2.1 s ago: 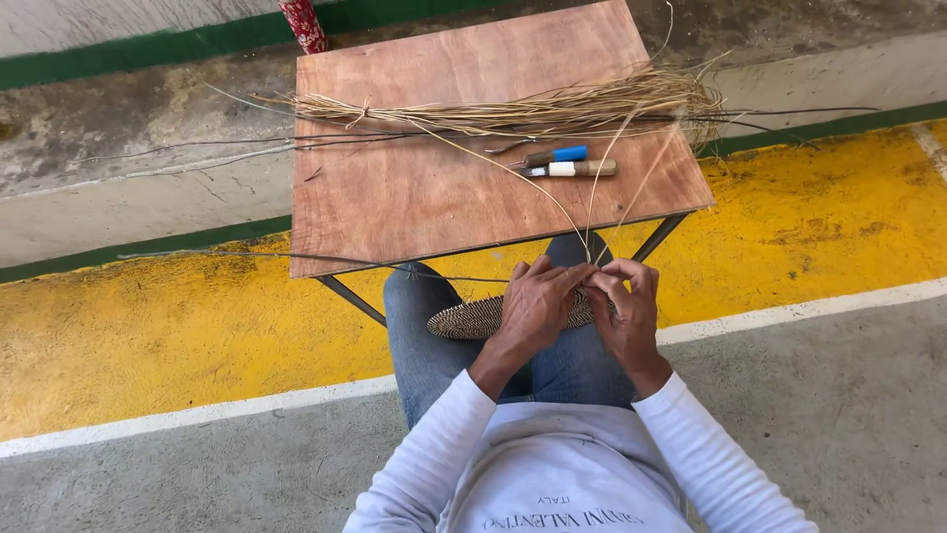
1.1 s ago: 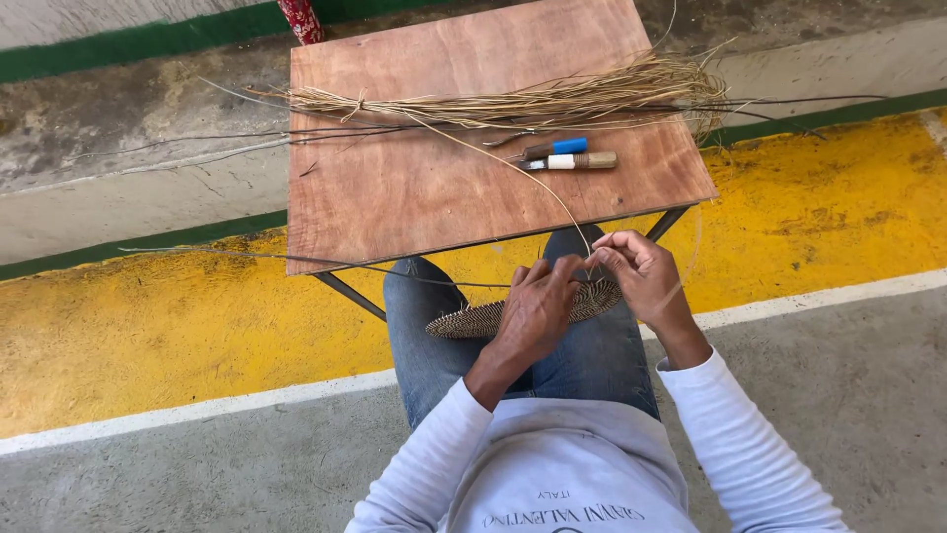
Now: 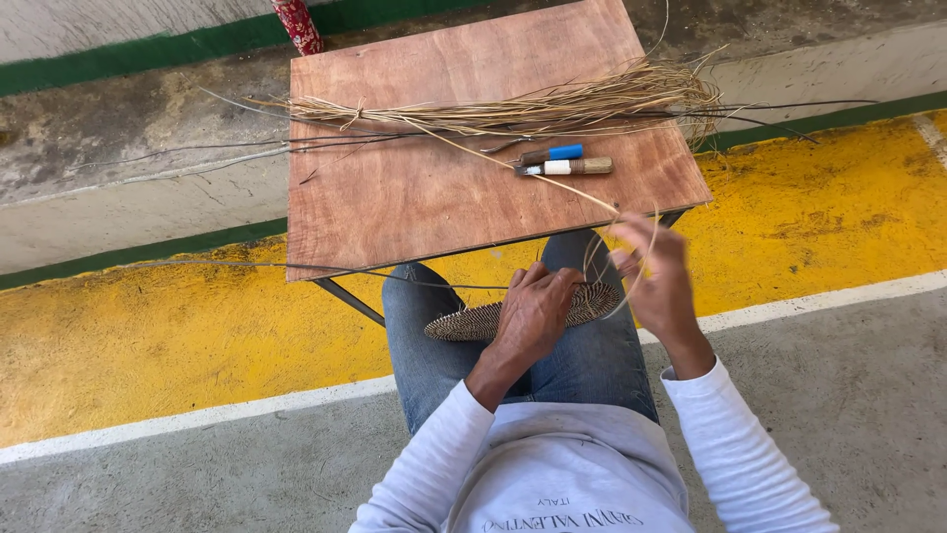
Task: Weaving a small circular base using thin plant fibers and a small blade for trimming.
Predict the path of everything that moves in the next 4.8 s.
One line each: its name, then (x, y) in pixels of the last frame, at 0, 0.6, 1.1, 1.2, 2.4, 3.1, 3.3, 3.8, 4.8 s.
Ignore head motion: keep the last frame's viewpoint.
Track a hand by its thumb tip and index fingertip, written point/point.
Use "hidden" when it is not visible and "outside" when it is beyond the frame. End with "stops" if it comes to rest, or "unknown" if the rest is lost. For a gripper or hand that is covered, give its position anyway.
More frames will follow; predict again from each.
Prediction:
thin tan weaving strand: (639, 271) (652, 279) (588, 246) (588, 248) (597, 254) (584, 253) (599, 309) (600, 280) (604, 334)
left hand: (575, 293)/(581, 280) (581, 293)/(580, 282) (574, 298)/(593, 271) (575, 296)/(593, 272) (573, 284)/(583, 260) (565, 277)/(562, 272) (563, 274)/(559, 272) (563, 292)/(563, 280) (566, 297)/(564, 282)
right hand: (610, 256)/(609, 240) (597, 256)/(603, 256) (599, 301)/(593, 284) (595, 300)/(592, 287) (629, 260)/(621, 244) (591, 301)/(581, 294) (645, 361)/(642, 348) (569, 258)/(561, 246) (588, 269)/(578, 272)

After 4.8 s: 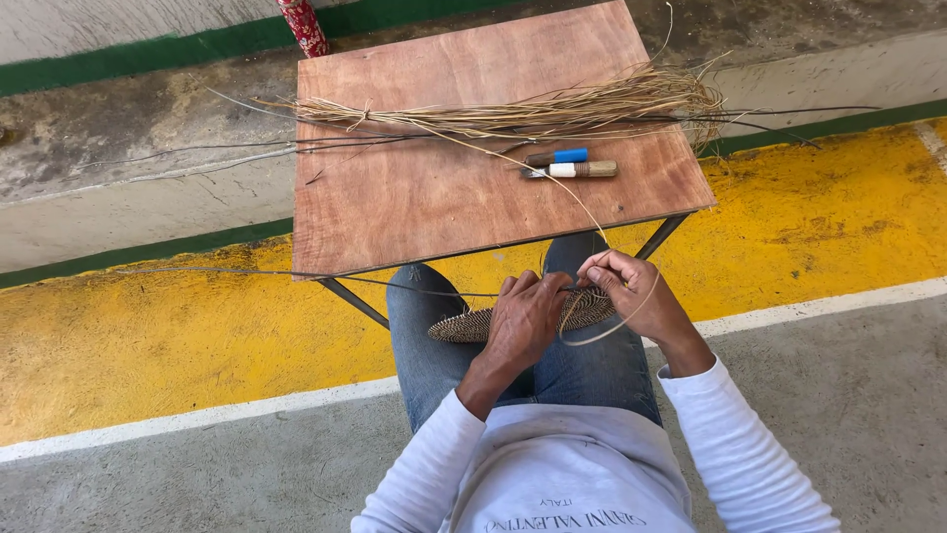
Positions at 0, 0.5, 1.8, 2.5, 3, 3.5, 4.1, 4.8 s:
thin tan weaving strand: (607, 335) (625, 270) (585, 204) (630, 215) (601, 282) (591, 248) (605, 240) (630, 174)
left hand: (569, 298)/(568, 283) (575, 286)/(570, 280) (565, 281)/(578, 264) (565, 279)/(583, 263) (563, 280)/(582, 264) (565, 289)/(580, 271) (563, 284)/(567, 274) (563, 284)/(579, 267)
right hand: (591, 270)/(581, 273) (644, 242)/(644, 220) (581, 280)/(582, 271) (637, 272)/(637, 246) (591, 333)/(591, 316) (599, 268)/(593, 261) (592, 283)/(594, 273) (591, 274)/(591, 259)

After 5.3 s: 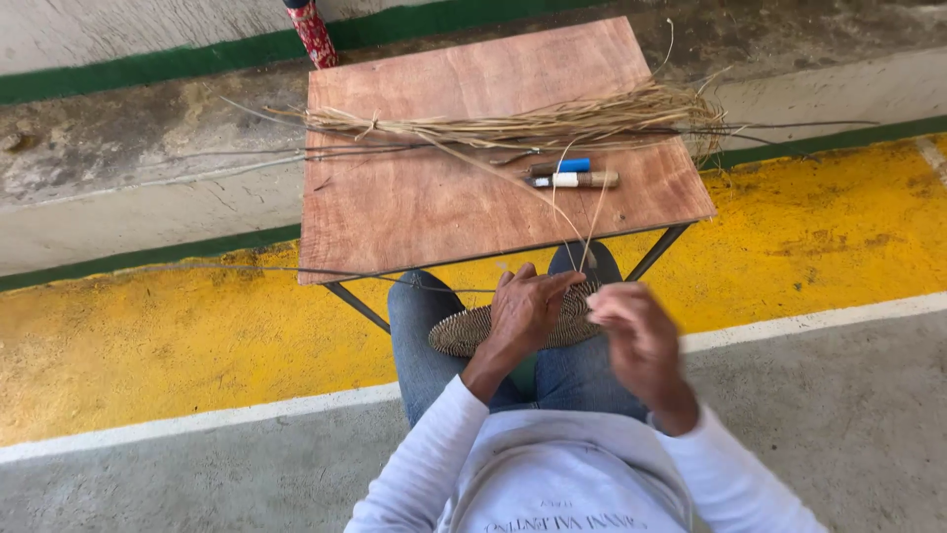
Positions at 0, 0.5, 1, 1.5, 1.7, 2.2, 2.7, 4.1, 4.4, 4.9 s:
blue-handled tool: (561, 167) (561, 167) (561, 167) (561, 167) (561, 167) (561, 167) (544, 164) (608, 366) (606, 369) (605, 373)
thin tan weaving strand: (598, 210) (592, 358) (618, 318) (620, 338) (603, 304) (649, 429) (641, 362) (578, 457) (633, 389) (599, 362)
left hand: (567, 290)/(581, 276) (571, 303)/(586, 282) (562, 306)/(574, 281) (564, 306)/(571, 284) (571, 304)/(571, 294) (573, 304)/(571, 297) (570, 301)/(568, 293) (579, 309)/(572, 301) stops
right hand: (603, 310)/(601, 306) (587, 256)/(572, 236) (585, 274)/(579, 273) (581, 280)/(575, 284) (586, 274)/(582, 276) (604, 192)/(603, 184) (544, 171)/(547, 162) (609, 334)/(589, 319) (612, 337)/(587, 319) (599, 334)/(586, 313)

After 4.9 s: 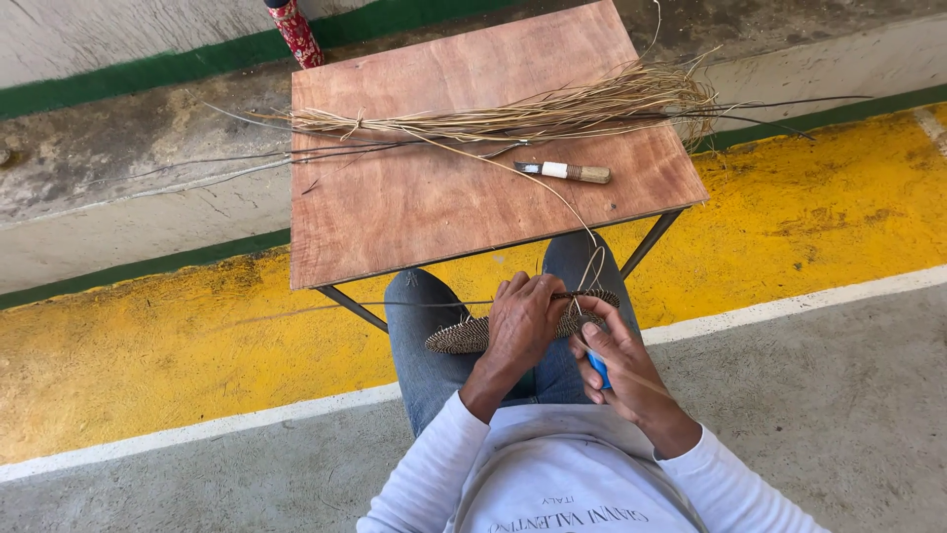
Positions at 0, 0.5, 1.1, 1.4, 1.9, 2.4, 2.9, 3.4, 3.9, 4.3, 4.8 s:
blue-handled tool: (596, 364) (587, 372) (592, 356) (638, 298) (586, 161) (576, 156) stops
thin tan weaving strand: (592, 352) (613, 389) (616, 368) (586, 310) (567, 373) (536, 383) (566, 399) (577, 380) (593, 385) (598, 360) (651, 278)
left hand: (567, 303)/(560, 294) (570, 301)/(562, 292) (572, 305)/(561, 301) (547, 290)/(538, 279) (554, 302)/(546, 290) (554, 302)/(551, 295) (561, 317)/(554, 308) (559, 307)/(556, 300) (553, 301)/(562, 281) (557, 292)/(570, 268) (563, 297)/(572, 271)
right hand: (590, 324)/(577, 304) (580, 333)/(575, 306) (591, 324)/(581, 309) (612, 297)/(619, 273) (594, 157)/(594, 149) (606, 208)/(606, 203) (582, 309)/(584, 296) (573, 315)/(577, 291) (565, 264)/(568, 263) (590, 259)/(592, 251) (583, 284)/(577, 275)

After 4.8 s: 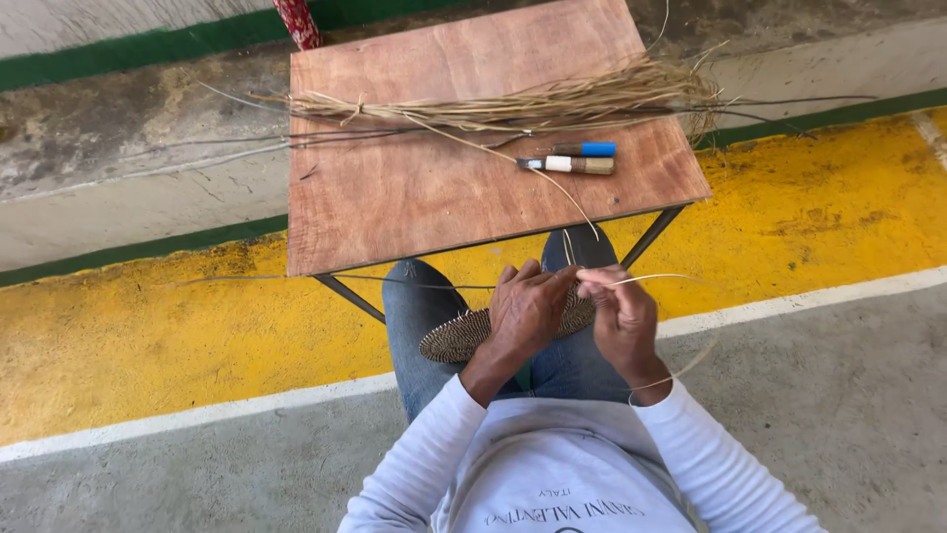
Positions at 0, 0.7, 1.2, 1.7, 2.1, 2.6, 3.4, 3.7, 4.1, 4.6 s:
thin tan weaving strand: (658, 277) (766, 270) (555, 339) (587, 343) (605, 371) (714, 259) (678, 266) (616, 380) (729, 273) (595, 365)
left hand: (567, 293)/(577, 268) (565, 275)/(557, 271) (562, 283)/(557, 264) (558, 280)/(557, 283) (563, 295)/(561, 286) (564, 303)/(561, 296) (566, 307)/(561, 300) stops
right hand: (589, 281)/(583, 272) outside/(893, 222) (597, 250)/(591, 240) (602, 288)/(599, 276) (611, 267)/(603, 261) (576, 271)/(572, 269) (571, 288)/(572, 290) (570, 292)/(573, 293) stops

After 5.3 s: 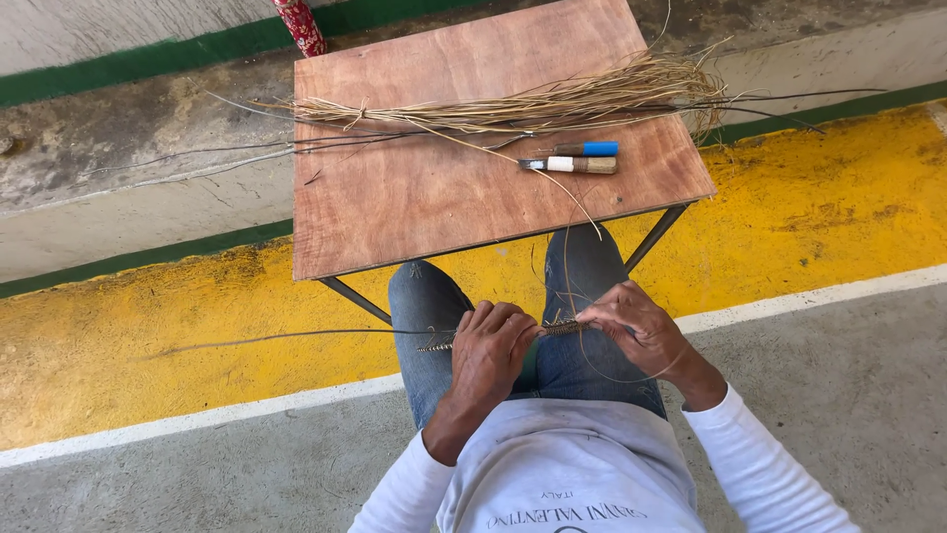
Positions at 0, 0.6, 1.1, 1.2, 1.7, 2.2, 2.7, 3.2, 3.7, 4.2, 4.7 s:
round woven fiber base: (515, 335) (516, 333) (513, 325) (512, 326) (512, 317) (511, 314) (510, 315) (510, 315) (511, 324) stops
thin tan weaving strand: (621, 381) (690, 271) (569, 262) (563, 255) (561, 257) (578, 151) (554, 178) (563, 227) (595, 380) (647, 324) (642, 350)
left hand: (541, 332)/(532, 323) (559, 332)/(527, 329) (563, 316)/(562, 302) (566, 303)/(561, 297) (562, 299)/(563, 294) (557, 287)/(572, 271) (556, 290)/(570, 270) (554, 286)/(569, 268) (562, 305)/(574, 285) (558, 303)/(561, 285) (559, 302)/(563, 291)
right hand: (594, 328)/(579, 316) (597, 332)/(579, 322) (589, 316)/(582, 284) (588, 308)/(589, 278) (580, 260)/(582, 263) (586, 287)/(587, 270) (583, 317)/(588, 310) (585, 341)/(582, 333) (554, 261)/(544, 249) (580, 264)/(573, 265) (571, 282)/(567, 280)

